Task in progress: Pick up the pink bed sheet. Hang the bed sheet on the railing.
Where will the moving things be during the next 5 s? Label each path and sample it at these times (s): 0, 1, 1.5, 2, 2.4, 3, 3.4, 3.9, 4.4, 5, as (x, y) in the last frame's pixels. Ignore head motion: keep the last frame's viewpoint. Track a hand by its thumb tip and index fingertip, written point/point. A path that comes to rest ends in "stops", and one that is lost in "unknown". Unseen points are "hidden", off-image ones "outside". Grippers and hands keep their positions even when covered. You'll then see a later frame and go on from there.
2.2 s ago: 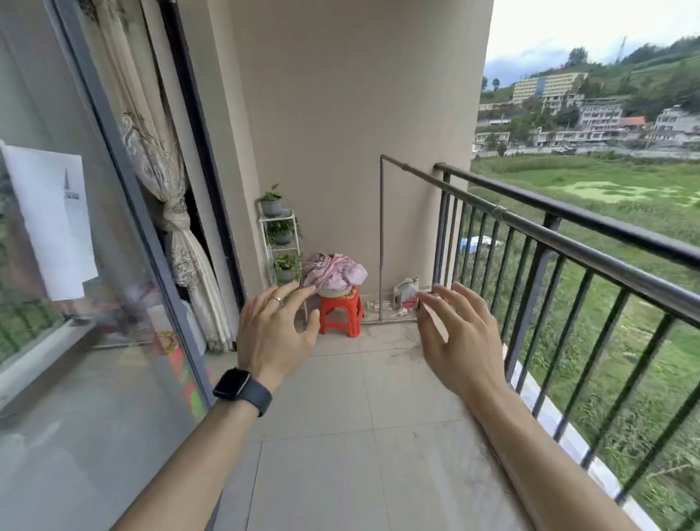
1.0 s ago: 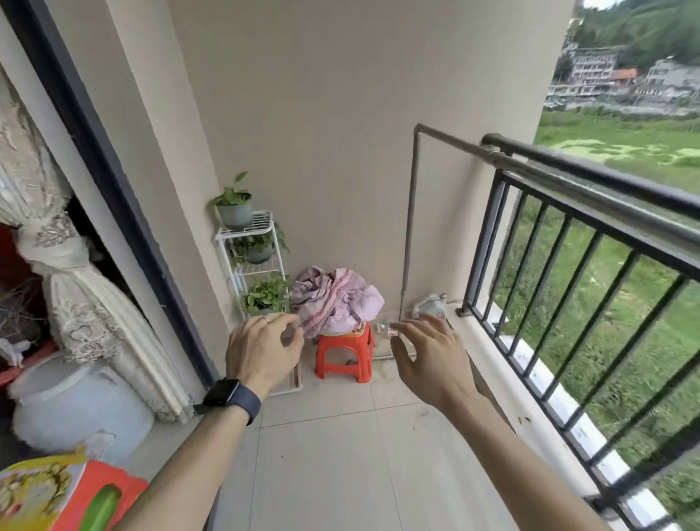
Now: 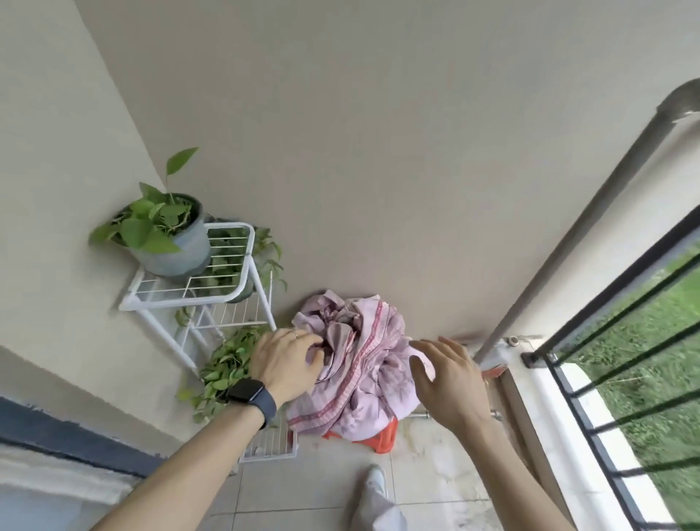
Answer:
pink patterned bed sheet: (355, 367) (355, 344) (369, 253) (419, 152) (478, 85) (497, 103) (522, 137) (680, 140) outside outside
left hand: (321, 349)/(321, 338) (354, 348)/(348, 339) (393, 192)/(390, 192) outside outside (513, 20)/outside (597, 24)/(582, 13) outside unknown
right hand: (415, 362)/(410, 347) (373, 349)/(370, 328) (402, 251)/(412, 225) (469, 132)/(484, 123) outside outside outside outside unknown

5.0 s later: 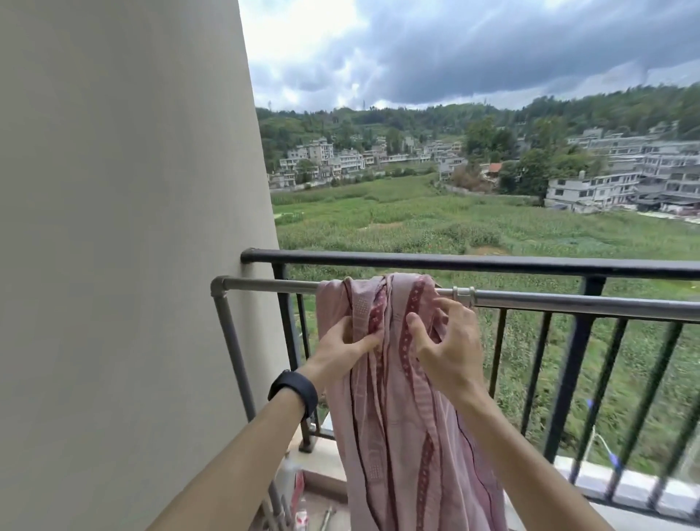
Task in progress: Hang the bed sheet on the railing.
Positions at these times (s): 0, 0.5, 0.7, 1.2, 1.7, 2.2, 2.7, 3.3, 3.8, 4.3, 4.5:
pink patterned bed sheet: (402, 411) (381, 373) (382, 389) (376, 389) (347, 348) (311, 351) (297, 356) (281, 353) (288, 344) (300, 338) (303, 339)
left hand: (387, 332)/(372, 324) (302, 268)/(301, 268) (304, 302)/(302, 300) (278, 297)/(281, 297) (231, 264)/(233, 270) (199, 286)/(203, 295) (190, 281)/(196, 284) (187, 308)/(191, 320) (199, 277)/(200, 280) (266, 280)/(269, 270) (266, 288)/(266, 282)
right hand: (411, 317)/(429, 300) (493, 288)/(498, 252) (493, 326)/(501, 290) (458, 331)/(481, 295) (282, 269)/(299, 250) (271, 292)/(279, 267) (282, 288)/(293, 270) (232, 289)/(245, 268) (278, 284)/(292, 273) (333, 272)/(349, 270) (357, 284)/(371, 286)

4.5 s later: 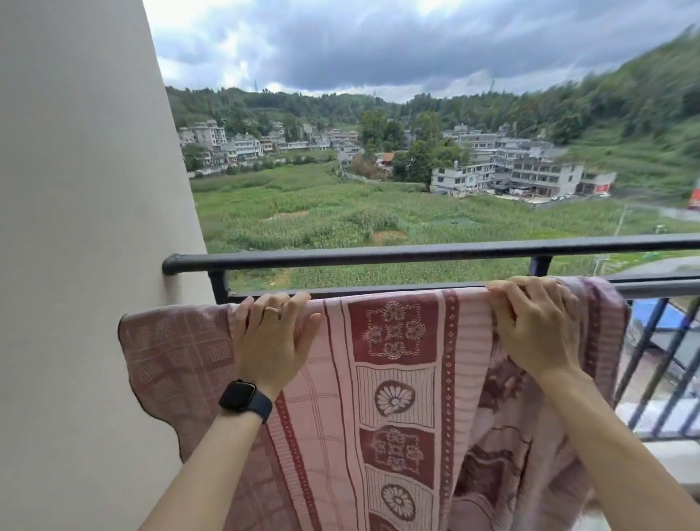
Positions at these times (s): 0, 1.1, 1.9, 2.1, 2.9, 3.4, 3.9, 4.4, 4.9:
pink patterned bed sheet: (410, 400) (444, 465) (382, 486) (367, 501) (387, 506) (394, 468) (394, 445) (367, 420) (345, 425)
left hand: (312, 316)/(298, 304) (294, 342)/(278, 331) (340, 357)/(328, 333) (292, 373)/(300, 342) (335, 347)/(323, 334) (350, 333)/(335, 337) (420, 331)/(398, 327) (475, 309)/(451, 310) (402, 305)/(384, 290)
right hand: (496, 290)/(496, 289) (514, 323)/(507, 309) (464, 343)/(459, 333) (483, 377)/(478, 347) (552, 347)/(558, 327) (563, 328)/(560, 320) (569, 338)/(570, 310) (545, 312)/(547, 296) (519, 300)/(547, 294)

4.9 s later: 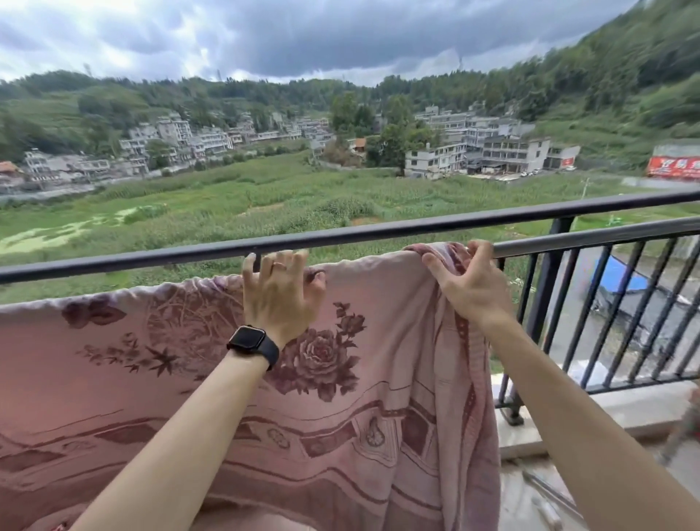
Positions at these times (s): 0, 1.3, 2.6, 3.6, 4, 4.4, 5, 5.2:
pink patterned bed sheet: (257, 400) (241, 381) (171, 396) (189, 383) (227, 387) (138, 404) outside outside
left hand: (316, 272)/(302, 259) (306, 267)/(280, 277) (226, 299)/(218, 271) (245, 291)/(248, 268) (329, 284)/(325, 262) (246, 308)/(238, 287) (113, 330)/(126, 329) (50, 308)/(60, 311)
right hand: (431, 257)/(463, 249) (466, 228)/(471, 239) (382, 274)/(378, 281) (370, 268)/(359, 285) (370, 292)/(361, 306) (313, 302)/(311, 302) (201, 318)/(205, 300) (176, 291)/(169, 291)

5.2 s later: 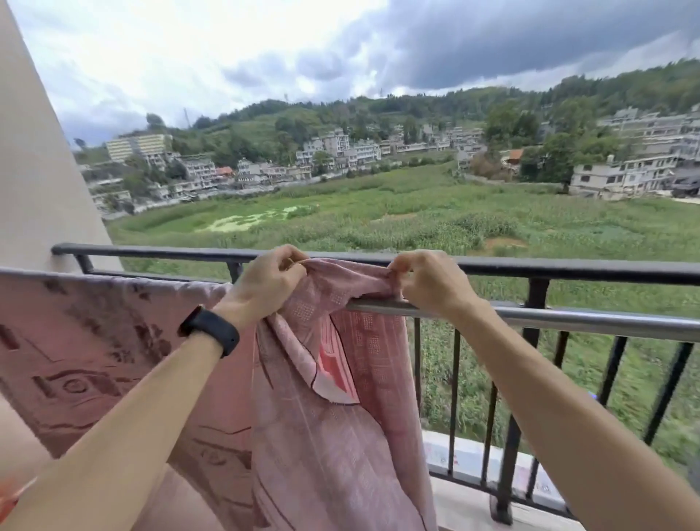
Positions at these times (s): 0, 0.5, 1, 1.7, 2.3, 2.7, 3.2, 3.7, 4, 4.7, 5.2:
pink patterned bed sheet: (219, 383) (96, 363) (23, 368) outside outside (64, 408) (145, 477) (188, 524) (212, 493) (227, 493) (237, 506)
left hand: (305, 263)/(311, 268) (99, 282)/(89, 264) (104, 333)/(96, 333) outside (66, 301)/(74, 318) (138, 329)/(165, 337) (252, 376)/(260, 363) (306, 426)/(322, 391) (388, 386)/(396, 366) (506, 350)/(494, 342) (552, 346)/(536, 330)
right hand: (396, 270)/(386, 269) (180, 262)/(182, 246) (121, 305)/(130, 293) outside/(4, 309) (98, 319)/(90, 317) (304, 345)/(294, 328) (444, 433)/(443, 425) (451, 527)/outside (440, 428)/(441, 438) (528, 398)/(514, 406) (576, 416)/(571, 430)

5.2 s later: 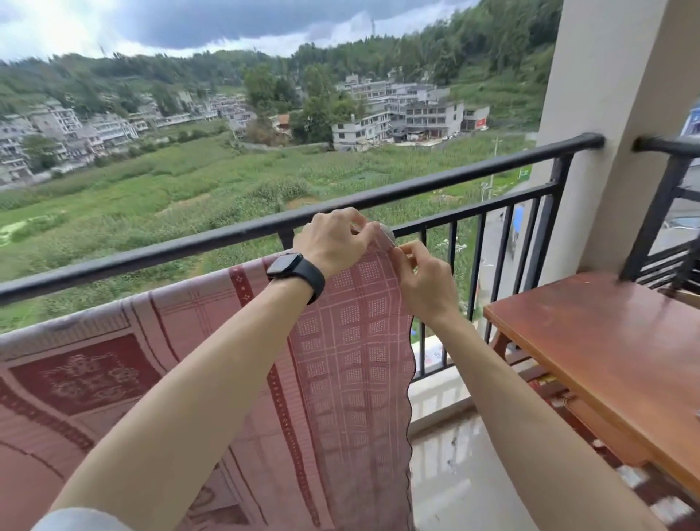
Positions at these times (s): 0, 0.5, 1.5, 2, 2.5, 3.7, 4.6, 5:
pink patterned bed sheet: (235, 422) (256, 392) (187, 383) (217, 397) (253, 388) (27, 439) stops
left hand: (377, 220)/(368, 220) (383, 203)/(368, 220) (396, 230)/(372, 218) (395, 244)/(372, 221) (423, 303)/(383, 319) (378, 513)/(356, 494) unknown
right hand: (394, 247)/(394, 258) (405, 231)/(400, 246) (415, 281)/(413, 288) (429, 271)/(421, 285) (394, 286)/(382, 277) (412, 456)/(406, 463) outside unknown

